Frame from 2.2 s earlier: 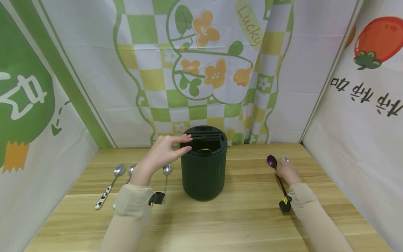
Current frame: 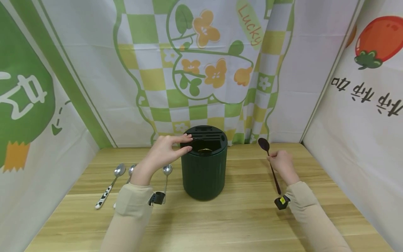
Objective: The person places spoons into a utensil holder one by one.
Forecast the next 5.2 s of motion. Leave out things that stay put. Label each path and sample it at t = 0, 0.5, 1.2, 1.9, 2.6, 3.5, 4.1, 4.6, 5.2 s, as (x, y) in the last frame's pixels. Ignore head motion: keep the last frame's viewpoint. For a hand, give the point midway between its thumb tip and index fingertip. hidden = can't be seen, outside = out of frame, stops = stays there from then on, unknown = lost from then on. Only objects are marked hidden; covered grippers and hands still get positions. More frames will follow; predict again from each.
dark purple spoon: (271, 167) (269, 163) (264, 160) (260, 155) (256, 150) (252, 141) (249, 134) (245, 126) (241, 116)
right hand: (261, 157) (259, 154) (256, 150) (251, 145) (249, 141) (246, 133) (243, 126) (239, 119) (234, 109)

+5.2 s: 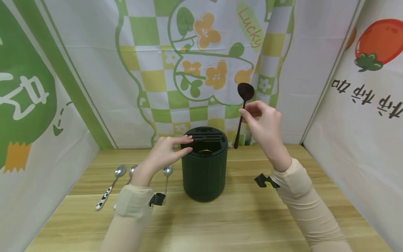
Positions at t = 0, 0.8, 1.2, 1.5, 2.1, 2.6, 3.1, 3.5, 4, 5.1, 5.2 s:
dark purple spoon: (241, 117) (228, 113) (224, 115) (223, 118) (222, 122) (221, 127) (220, 134) (219, 137) (217, 140) (209, 149) (209, 149)
right hand: (235, 110) (222, 107) (219, 108) (217, 110) (218, 114) (215, 120) (213, 127) (212, 131) (210, 133) (232, 133) (236, 134)

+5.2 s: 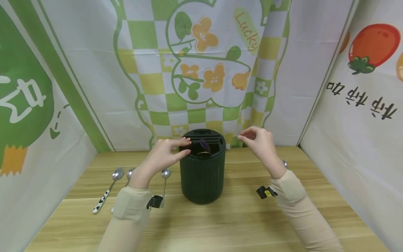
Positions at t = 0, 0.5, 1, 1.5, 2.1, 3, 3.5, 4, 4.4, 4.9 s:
long silver spoon: (285, 165) (285, 165) (285, 165) (285, 165) (285, 165) (285, 165) (285, 165) (289, 177) stops
right hand: (233, 136) (248, 142) (258, 149) (266, 155) (272, 162) (279, 168) (283, 172) (283, 173) (283, 175) (281, 176)

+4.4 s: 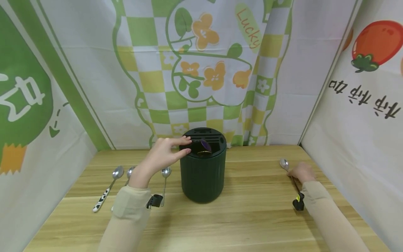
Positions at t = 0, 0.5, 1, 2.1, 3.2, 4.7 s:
long silver spoon: (293, 179) (293, 180) (293, 179) (291, 177) (285, 166) (275, 154)
right hand: (284, 174) (282, 175) (282, 175) (281, 174) (275, 160) (266, 147)

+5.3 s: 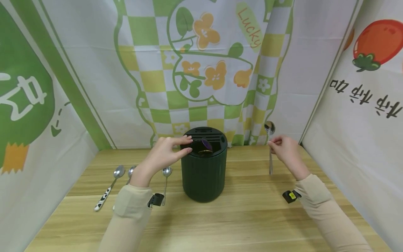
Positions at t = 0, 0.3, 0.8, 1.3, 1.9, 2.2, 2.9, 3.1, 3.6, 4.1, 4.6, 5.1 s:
long silver spoon: (270, 148) (268, 146) (266, 143) (261, 138) (255, 133) (250, 130) (242, 125) (240, 122) (235, 117) (228, 116) (222, 120) (221, 126)
right hand: (263, 142) (260, 141) (258, 137) (254, 134) (247, 128) (244, 126) (235, 120) (233, 118) (228, 115) (222, 113) (216, 117) (215, 121)

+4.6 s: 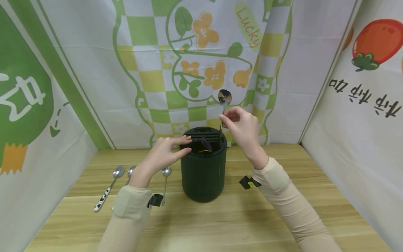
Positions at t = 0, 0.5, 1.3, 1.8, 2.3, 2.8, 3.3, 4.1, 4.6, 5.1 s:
long silver spoon: (222, 120) (220, 126) (220, 132) (221, 135) (220, 137) (219, 139) (211, 144) stops
right hand: (216, 116) (215, 121) (213, 127) (212, 130) (211, 133) (211, 135) (211, 137) (218, 136) (218, 143) (216, 146)

